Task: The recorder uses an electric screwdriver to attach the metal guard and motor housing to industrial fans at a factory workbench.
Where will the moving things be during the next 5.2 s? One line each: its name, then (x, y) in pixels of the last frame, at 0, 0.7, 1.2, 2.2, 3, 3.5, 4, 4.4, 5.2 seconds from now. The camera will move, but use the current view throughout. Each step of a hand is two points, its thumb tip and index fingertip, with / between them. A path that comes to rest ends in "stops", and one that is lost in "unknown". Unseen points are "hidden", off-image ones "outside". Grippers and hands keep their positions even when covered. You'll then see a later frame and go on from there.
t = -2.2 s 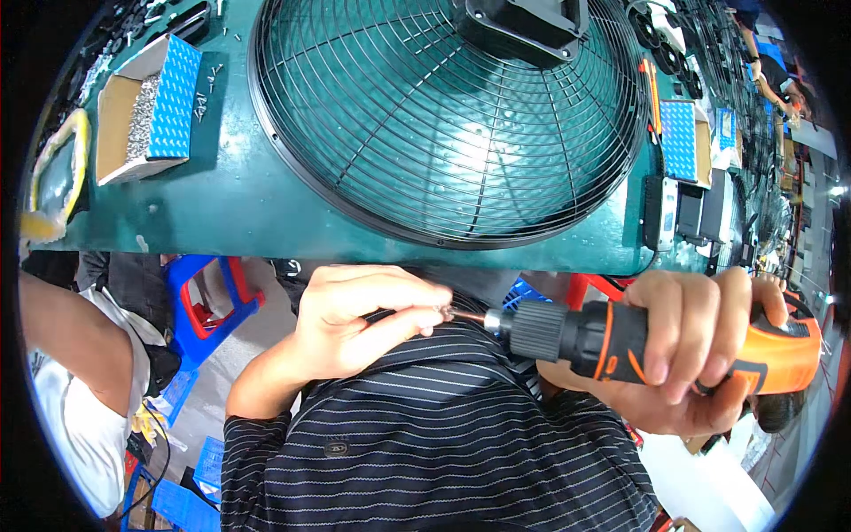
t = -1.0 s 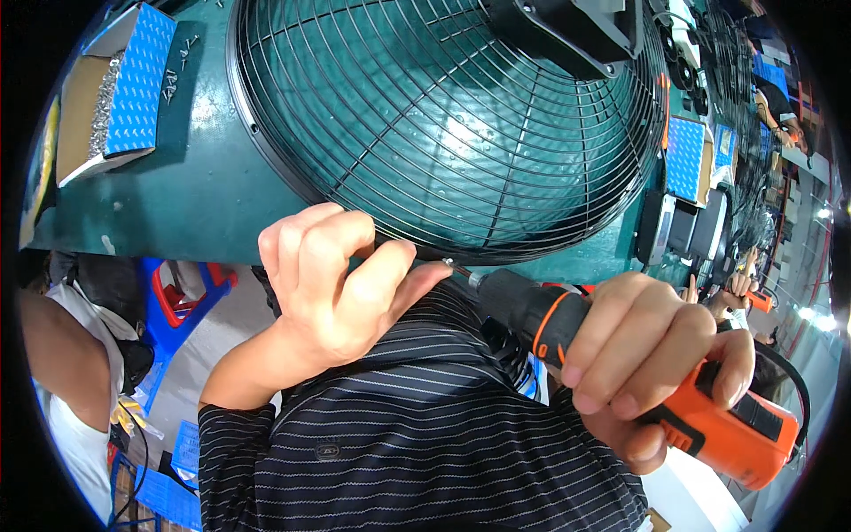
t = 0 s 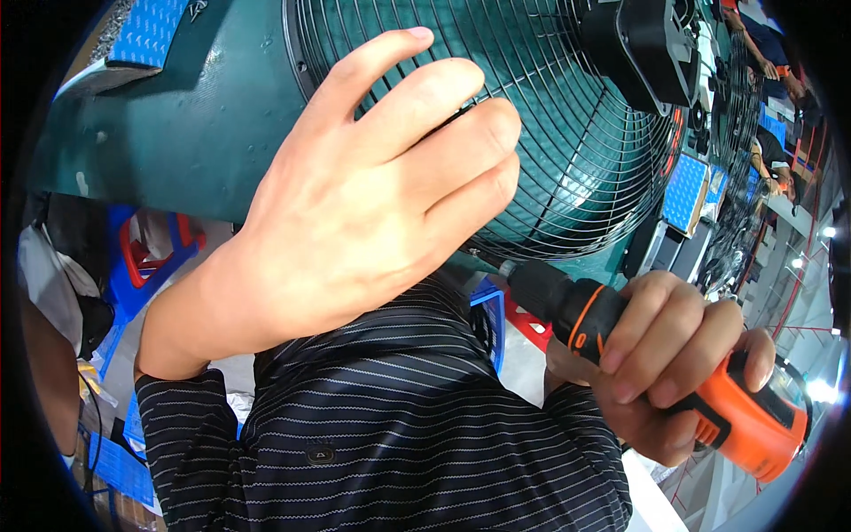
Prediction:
orange and black electric screwdriver: (652, 356) (641, 312) (622, 327) (616, 392) (666, 354) (658, 303) (673, 334) (668, 317) (670, 306)
black fan guard with motor housing: (499, 93) (502, 91) (493, 104) (511, 92) (531, 63) stops
left hand: (414, 226)/(494, 162) (415, 225)/(491, 158) (425, 232)/(485, 146) (421, 225)/(496, 161) (553, 294)/(603, 258) outside unknown
right hand: (672, 442)/(765, 359) (698, 350)/(728, 292) (675, 374)/(708, 320) (564, 488)/(593, 510) (672, 334)/(691, 327) (635, 280)/(672, 276) (665, 304)/(686, 290) (664, 294)/(691, 281) (663, 284)/(689, 272)

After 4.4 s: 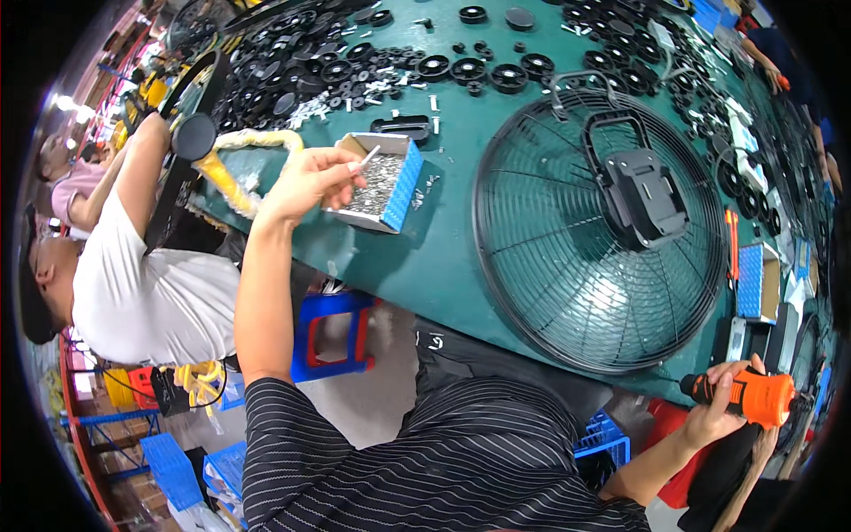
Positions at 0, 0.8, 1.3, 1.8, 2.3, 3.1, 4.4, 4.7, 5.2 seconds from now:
orange and black electric screwdriver: (738, 394) (741, 384) (742, 381) (742, 375) (741, 378) (740, 381) (715, 386) (706, 374) (734, 412)
long silver bolt: (368, 157) (362, 136) (311, 109) (247, 118) (238, 98) (267, 123) hidden hidden hidden
left hand: (355, 168)/(359, 171) (346, 149)/(369, 153) (313, 124)/(320, 116) (260, 123)/(260, 108) (242, 113)/(257, 89) (240, 119)/(251, 93) (558, 85)/(568, 58) (348, 170)/(345, 160) (348, 184)/(347, 183)
right hand: (728, 372)/(756, 352) (727, 365)/(754, 345) (731, 365)/(756, 345) (732, 358)/(757, 340) (732, 362)/(756, 341) (730, 366)/(756, 344) (684, 367)/(723, 348) (677, 362)/(717, 342) (708, 389)/(741, 375)

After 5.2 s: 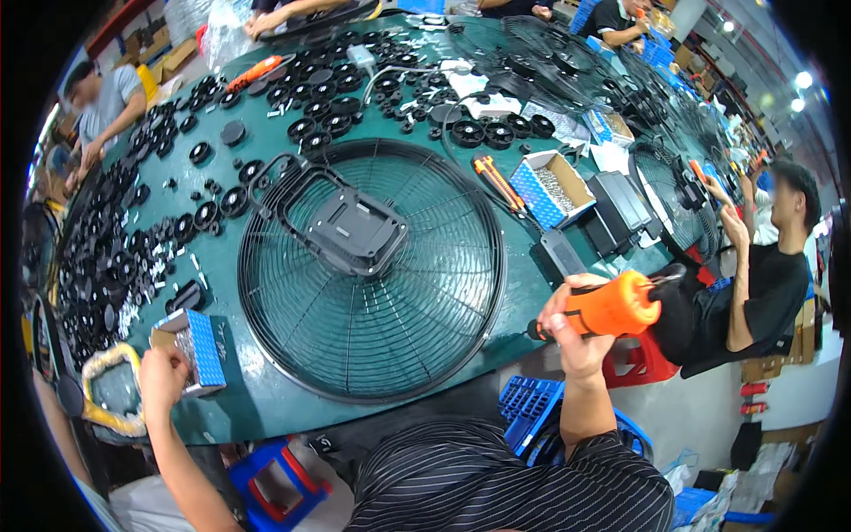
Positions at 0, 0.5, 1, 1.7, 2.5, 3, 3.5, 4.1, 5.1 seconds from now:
orange and black electric screwdriver: (598, 310) (594, 348) (466, 387) (435, 398) (353, 395) (357, 420) (380, 409) (546, 329) hidden
black fan guard with motor housing: (372, 269) (372, 269) (372, 269) (372, 269) (369, 307) (354, 318) (340, 315) (378, 265) (333, 312)
small silver screw: hidden hidden (397, 425) (360, 404) (328, 398) (336, 398) (342, 399) (398, 398) hidden
left hand: (178, 362)/(178, 361) (209, 392)/(210, 384) (389, 430)/(384, 419) (401, 418)/(365, 422) (359, 404)/(340, 353) (348, 385)/(337, 360) (355, 389)/(338, 357) (274, 301)/(248, 280) (196, 354)/(199, 348)
right hand: (552, 317)/(576, 278) (635, 362)/(631, 251) (507, 400)/(491, 305) (456, 437)/(445, 356) (357, 439)/(327, 360) (359, 465)/(334, 410) (387, 463)/(365, 458) (523, 335)/(523, 312) (597, 236)/(610, 221)

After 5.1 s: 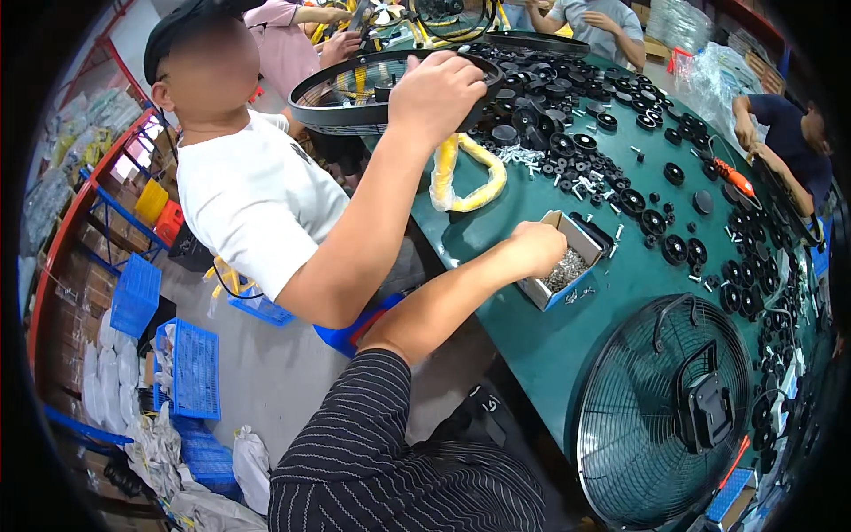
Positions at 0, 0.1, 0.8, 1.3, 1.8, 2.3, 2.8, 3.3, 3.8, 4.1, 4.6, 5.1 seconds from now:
orange and black electric screwdriver: hidden hidden hidden outside outside outside (631, 524) (625, 511) (619, 510) (636, 519) outside (746, 480)
black fan guard with motor housing: (665, 412) (665, 412) (665, 412) (665, 412) (665, 412) (665, 412) (665, 412) (665, 412) (632, 418) (643, 413) (669, 433) (667, 412)
small silver screw: hidden hidden hidden (508, 488) (516, 497) (517, 498) (587, 467) (590, 459) (583, 462) (584, 462) hidden hidden
left hand: (537, 261)/(541, 261) (535, 260)/(539, 259) (540, 254)/(545, 252) (535, 478)/(546, 468) (542, 490)/(554, 478) (544, 490)/(557, 484) (558, 479)/(554, 460) (577, 461)/(593, 420) (563, 464)/(601, 429) (567, 467)/(605, 420) (624, 327)/(629, 295) (570, 395)/(593, 353)

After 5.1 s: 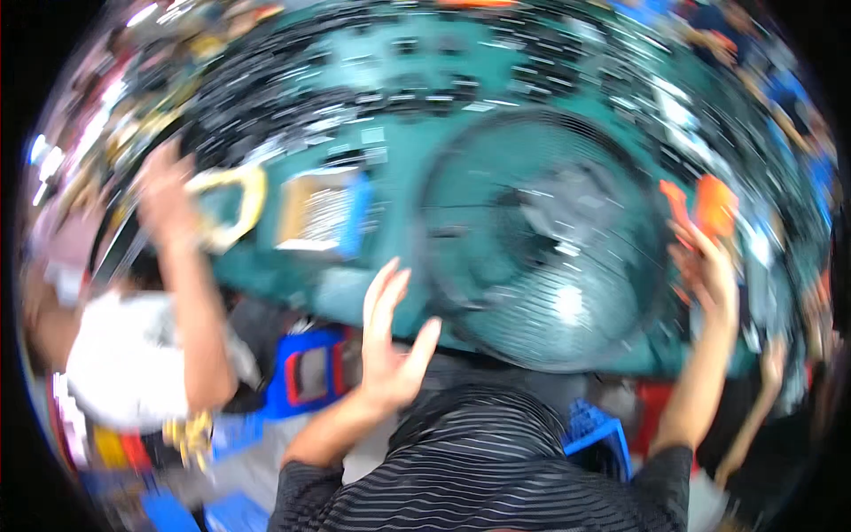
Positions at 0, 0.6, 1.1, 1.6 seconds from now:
orange and black electric screwdriver: (709, 219) (721, 329) (760, 368) (638, 412)
left hand: (424, 319)/(398, 271) (313, 230)/(316, 226) (306, 220)/(310, 213) (471, 392)/(469, 379)
right hand: (694, 227)/(685, 220) (705, 312)/(725, 296) (751, 350)/(757, 332) (706, 438)/(730, 370)

